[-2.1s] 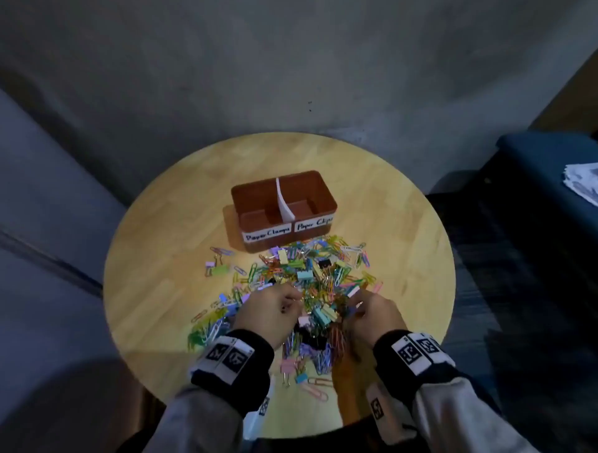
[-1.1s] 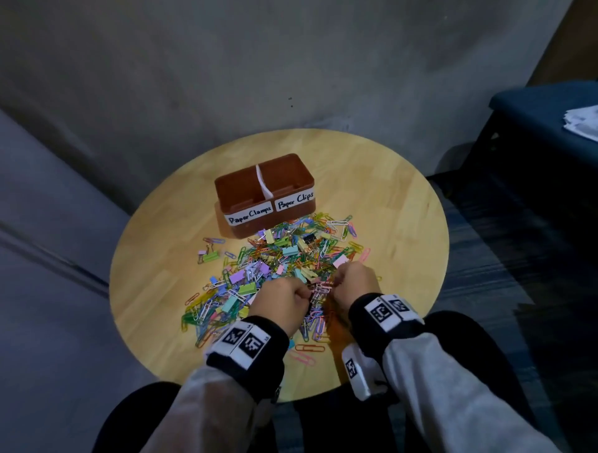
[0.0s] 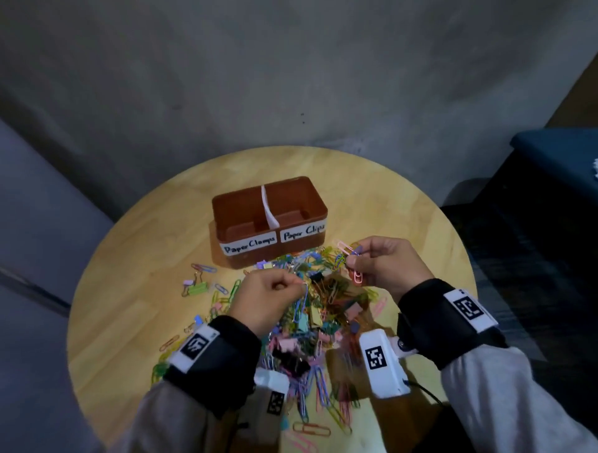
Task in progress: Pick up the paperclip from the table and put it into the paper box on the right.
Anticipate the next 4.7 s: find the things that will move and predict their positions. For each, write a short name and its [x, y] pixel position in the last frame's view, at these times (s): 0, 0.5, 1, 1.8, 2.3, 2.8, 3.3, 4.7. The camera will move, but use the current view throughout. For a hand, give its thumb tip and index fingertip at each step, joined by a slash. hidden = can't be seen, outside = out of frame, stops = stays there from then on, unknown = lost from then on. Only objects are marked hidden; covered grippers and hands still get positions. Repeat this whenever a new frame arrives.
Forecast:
bunch of pink and white paperclips: [351, 257] [304, 211] [293, 222] hidden hidden hidden hidden hidden
blue and yellow paperclips: [304, 293] [282, 262] [258, 234] hidden hidden hidden hidden hidden
bunch of mixed-color paperclips: hidden hidden hidden hidden hidden hidden [342, 368] [358, 386]
left hand: [304, 288]/[304, 298] [280, 247]/[283, 252] [254, 226]/[251, 223] [298, 259]/[307, 265] [290, 361]/[302, 353] [285, 389]/[293, 386] [291, 393]/[315, 378] [281, 332]/[292, 329]
right hand: [346, 265]/[353, 261] [305, 201]/[304, 200] [309, 233]/[294, 235] [335, 308]/[331, 298] [351, 392]/[340, 376] [346, 390]/[351, 394] [340, 372]/[352, 370] [348, 368]/[350, 382]

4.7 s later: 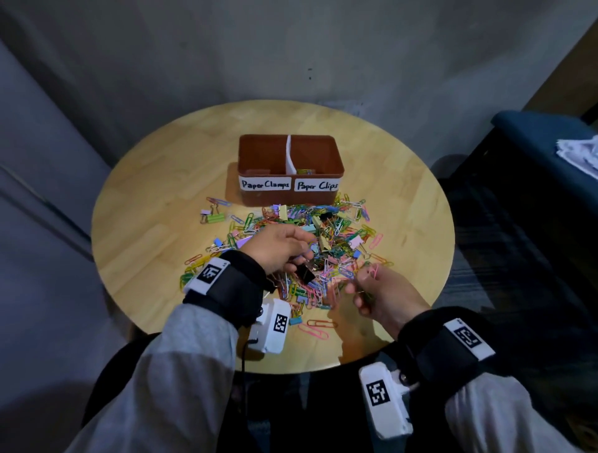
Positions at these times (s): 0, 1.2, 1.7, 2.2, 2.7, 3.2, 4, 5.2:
bunch of mixed-color paperclips: [364, 285] [372, 280] [370, 274] [368, 268] [367, 262] [368, 194] [318, 165] hidden
bunch of pink and blue paperclips: hidden hidden hidden hidden [305, 233] [298, 233] [297, 154] hidden
left hand: [302, 244]/[312, 242] [307, 250]/[310, 262] [329, 284]/[300, 280] [318, 285]/[306, 283] [312, 222]/[308, 229] [303, 215]/[318, 219] [305, 139]/[309, 141] [289, 308]/[301, 298]
right hand: [356, 273]/[360, 279] [366, 249]/[367, 263] [328, 287]/[346, 287] [341, 281]/[345, 285] [358, 252]/[366, 252] [360, 178]/[355, 179] [350, 133]/[339, 142] [321, 316]/[318, 281]

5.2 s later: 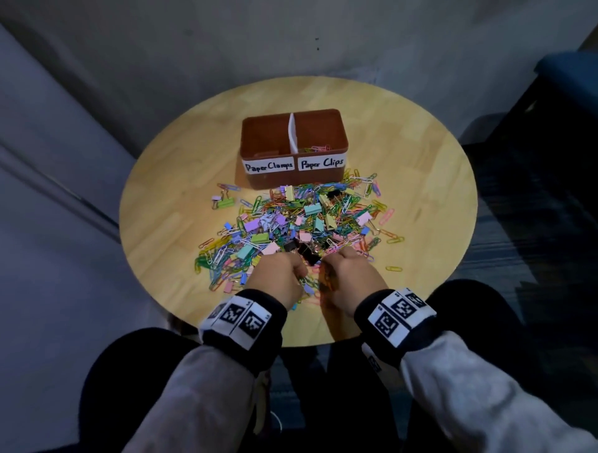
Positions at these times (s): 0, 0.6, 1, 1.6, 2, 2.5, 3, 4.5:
bunch of pink, blue and white paperclips: hidden hidden [353, 250] [360, 254] [364, 261] hidden hidden [349, 225]
bunch of green and yellow paperclips: hidden hidden hidden hidden hidden [281, 229] [268, 243] [280, 245]
left hand: [293, 286]/[305, 276] [297, 264]/[305, 262] [305, 251]/[306, 256] [303, 265]/[309, 258] [301, 258]/[303, 265] [283, 219]/[281, 217] [289, 243]/[273, 258] [290, 223]/[298, 231]
right hand: [326, 293]/[324, 259] [343, 273]/[335, 270] [362, 259]/[350, 244] [361, 238]/[353, 244] [359, 243]/[352, 242] [340, 245]/[333, 259] [323, 265]/[330, 257] [336, 204]/[339, 218]

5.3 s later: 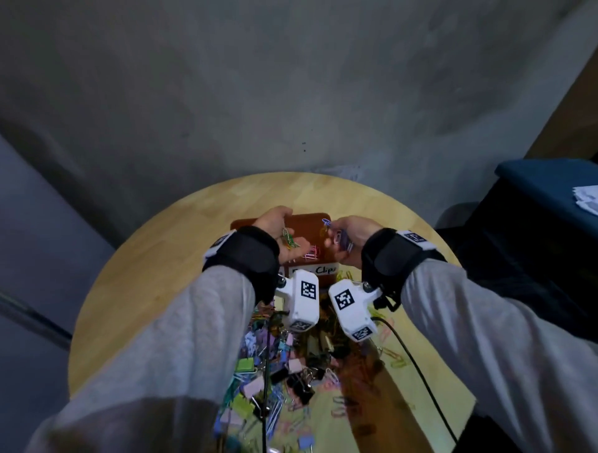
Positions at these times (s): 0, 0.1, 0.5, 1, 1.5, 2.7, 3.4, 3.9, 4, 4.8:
bunch of red, pink and blue paperclips: hidden hidden hidden hidden hidden [366, 396] [395, 407] hidden hidden hidden
left hand: [294, 213]/[300, 229] [293, 206]/[292, 221] [300, 227]/[308, 234] [265, 394]/[274, 394] [273, 418]/[271, 413] [291, 375]/[276, 386] [284, 374]/[298, 373] [297, 410]/[302, 402] [303, 413]/[302, 404] [280, 343]/[270, 369]
right hand: [331, 229]/[332, 233] [324, 220]/[324, 228] [327, 216]/[314, 226] [368, 412]/[353, 378] [355, 413]/[351, 376] [363, 397]/[351, 377] [379, 349]/[388, 388] [358, 417]/[375, 389] [358, 423]/[375, 394] [356, 395]/[359, 396]

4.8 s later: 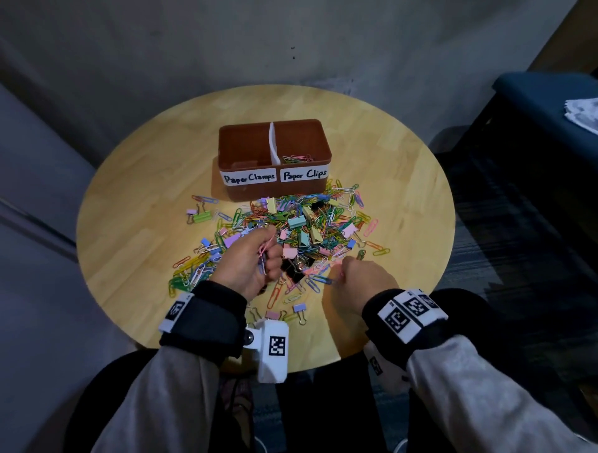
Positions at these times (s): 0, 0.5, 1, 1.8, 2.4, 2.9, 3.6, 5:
bunch of red, pink and blue paperclips: hidden [355, 264] hidden hidden [348, 182] [331, 139] [304, 154] hidden
bunch of pink and lilac paperclips: [264, 253] hidden hidden hidden [264, 154] [296, 147] hidden hidden
left hand: [275, 229]/[267, 245] [277, 244]/[285, 249] [272, 287]/[262, 286] [266, 242]/[261, 257] [269, 145]/[273, 143] [287, 105]/[291, 130] [280, 194]/[286, 199] [287, 312]/[290, 297]
right hand: [341, 273]/[344, 275] [353, 249]/[336, 245] [320, 267]/[328, 262] [321, 270]/[319, 259] [340, 175]/[338, 183] [326, 136]/[320, 139] [309, 121]/[302, 121] [319, 287]/[321, 267]

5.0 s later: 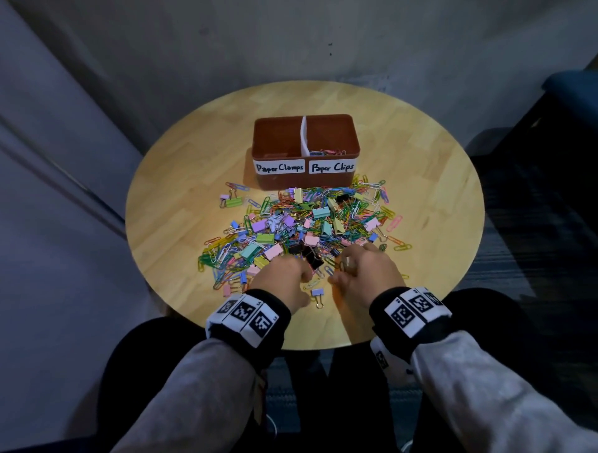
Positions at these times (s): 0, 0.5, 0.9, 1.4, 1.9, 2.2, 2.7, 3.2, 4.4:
left hand: [304, 295]/[309, 281] [321, 282]/[314, 267] [306, 271]/[310, 277] [305, 251]/[309, 248] [292, 263]/[289, 268] [295, 274]/[283, 269] [276, 230]/[270, 238] [302, 256]/[309, 265] [296, 276]/[299, 271]
right hand: [337, 274]/[341, 256] [341, 269]/[337, 262] [338, 271]/[335, 260] [353, 266]/[343, 253] [342, 271]/[348, 264] [348, 271]/[347, 268] [337, 265]/[345, 266] [361, 265]/[350, 258] [359, 263]/[356, 275]

